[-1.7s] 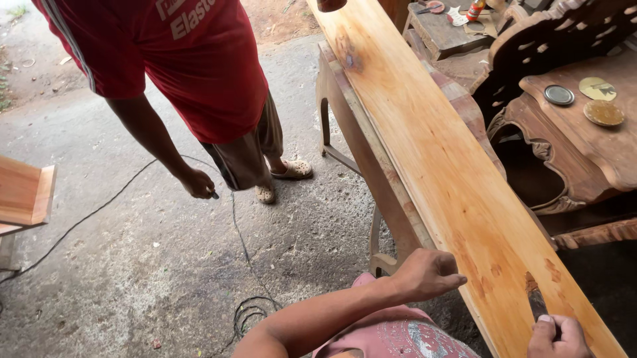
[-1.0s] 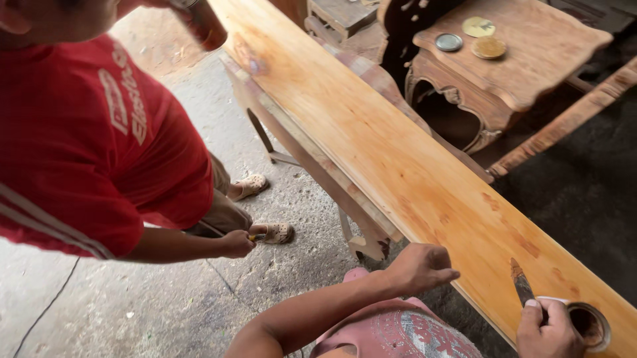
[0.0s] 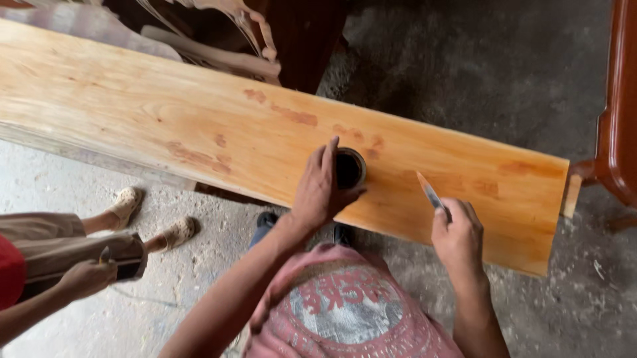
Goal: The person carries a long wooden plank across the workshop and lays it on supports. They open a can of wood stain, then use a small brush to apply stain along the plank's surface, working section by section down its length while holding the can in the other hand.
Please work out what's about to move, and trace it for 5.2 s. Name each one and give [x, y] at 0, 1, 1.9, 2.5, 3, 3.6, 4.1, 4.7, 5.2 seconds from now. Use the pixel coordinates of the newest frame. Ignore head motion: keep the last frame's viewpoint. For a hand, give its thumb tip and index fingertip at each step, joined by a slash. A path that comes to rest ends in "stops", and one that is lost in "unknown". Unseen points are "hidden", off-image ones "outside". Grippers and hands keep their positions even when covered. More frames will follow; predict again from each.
small open tin can: [346, 169] [325, 181] [326, 180] [321, 182] [370, 195] [412, 202] [430, 210] [436, 213] [435, 213]
small applicator knife with stained tip: [433, 196] [391, 171] [376, 183] [409, 185] [415, 202] [424, 227] [505, 243] [503, 205] [498, 208]
left hand: [363, 193]/[333, 136] [339, 198]/[317, 153] [341, 197]/[318, 152] [335, 209]/[307, 151] [363, 213]/[364, 166] [398, 221]/[405, 174] [420, 237]/[432, 179] [429, 225]/[440, 188] [429, 224]/[439, 186]
right hand: [440, 208]/[443, 200] [403, 190]/[397, 178] [388, 189]/[382, 180] [418, 197]/[412, 184] [382, 204]/[380, 194] [446, 238]/[449, 233] [509, 263]/[514, 250] [498, 232]/[505, 219] [489, 232]/[493, 219]

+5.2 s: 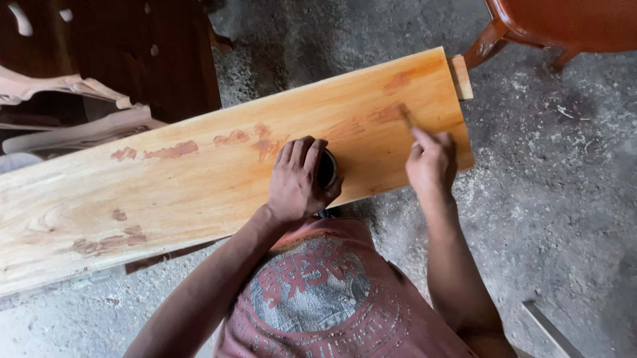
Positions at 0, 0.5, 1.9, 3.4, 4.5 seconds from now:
small open tin can: [323, 169] [324, 168] [320, 166] [322, 166] [338, 167]
small applicator knife with stained tip: [408, 120] [395, 102] [322, 106] [430, 93] hidden
left hand: [338, 178]/[323, 138] [339, 178]/[323, 140] [335, 178]/[317, 139] [334, 176]/[319, 138] [341, 191]/[333, 142]
right hand: [413, 147]/[410, 133] [412, 118]/[409, 106] [340, 114]/[337, 109] [448, 106]/[447, 100] [349, 180]/[348, 173]

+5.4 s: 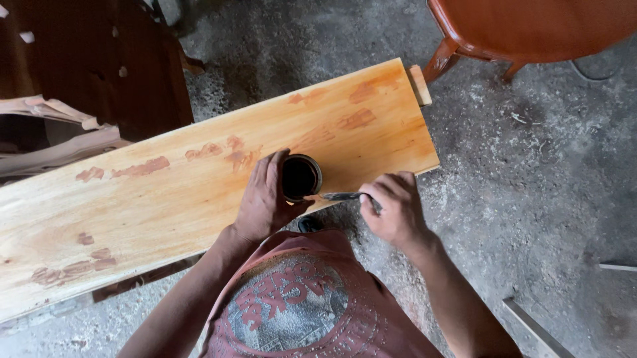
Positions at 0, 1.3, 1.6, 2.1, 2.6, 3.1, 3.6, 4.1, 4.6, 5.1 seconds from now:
small applicator knife with stained tip: [341, 197] [414, 117] [415, 114] [402, 115] [393, 116] [386, 117] [404, 95] [397, 99] [418, 92] [416, 92]
left hand: [309, 202]/[283, 148] [314, 180]/[301, 152] stops
right hand: [365, 196]/[365, 192] [422, 138]/[421, 124] [421, 136]/[420, 123] [413, 133]/[410, 122] [407, 134]/[404, 124] [405, 134]/[400, 124] [409, 115]/[409, 102] [408, 116]/[405, 106] [423, 108]/[421, 95] [418, 108]/[419, 97]

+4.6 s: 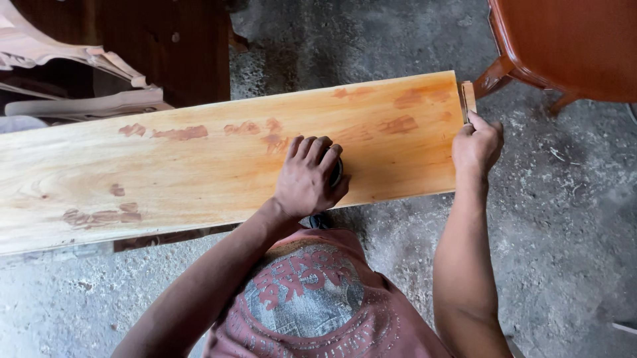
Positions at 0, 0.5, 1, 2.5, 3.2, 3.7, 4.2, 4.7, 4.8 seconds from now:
small open tin can: [333, 172] [334, 170] [324, 167] [45, 337] outside outside outside outside outside
small applicator knife with stained tip: [466, 107] [463, 106] [451, 117] [63, 301] outside outside outside outside outside
left hand: [346, 178]/[338, 147] [346, 177]/[337, 146] [337, 190]/[321, 138] [72, 348]/[14, 334] outside outside outside outside outside
right hand: [467, 124]/[468, 111] [462, 124]/[465, 112] [450, 130]/[448, 122] [88, 300]/[69, 292] outside outside outside outside outside

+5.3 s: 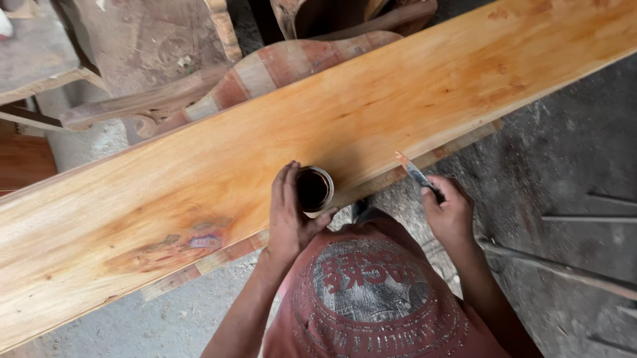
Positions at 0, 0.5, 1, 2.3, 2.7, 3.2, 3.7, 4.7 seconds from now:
small open tin can: [312, 189] [330, 132] [319, 125] [312, 125] [310, 125] [311, 125] [315, 122] [337, 138]
small applicator knife with stained tip: [418, 176] [427, 91] [408, 61] [410, 60] [411, 68] [395, 155] [392, 136] [397, 157]
left hand: [333, 209]/[293, 166] [347, 146]/[313, 111] [332, 115]/[309, 108] [326, 116]/[306, 117] [324, 117]/[304, 119] [324, 115]/[304, 118] [326, 136]/[309, 110] [347, 139]/[329, 126]
right hand: [423, 188]/[427, 175] [437, 101]/[434, 92] [424, 71]/[415, 61] [421, 76]/[415, 61] [428, 77]/[421, 66] [420, 156]/[409, 149] [398, 140]/[388, 133] [395, 171]/[398, 152]

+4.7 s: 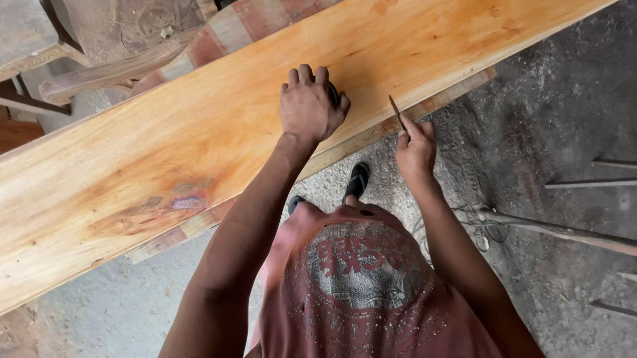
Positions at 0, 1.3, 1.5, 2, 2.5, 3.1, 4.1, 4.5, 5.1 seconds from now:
small open tin can: [330, 94] [331, 90] [332, 90] [331, 91] [330, 91] [330, 91] [328, 91] [315, 89] [291, 102]
small applicator knife with stained tip: [398, 114] [344, 152] [392, 133] [403, 125] [415, 114] [414, 113] [418, 109] [464, 79] [428, 91]
left hand: [342, 96]/[321, 82] [341, 95]/[322, 77] [342, 94]/[323, 77] [339, 94]/[320, 80] [341, 94]/[321, 80] [339, 94]/[320, 80] [340, 94]/[321, 82] [330, 91]/[315, 74] [322, 111]/[261, 89]
right hand: [397, 131]/[399, 108] [367, 164]/[351, 143] [393, 152]/[384, 128] [409, 138]/[409, 119] [414, 137]/[411, 121] [412, 134]/[410, 117] [420, 138]/[410, 115] [461, 104]/[459, 91] [440, 103]/[437, 91]

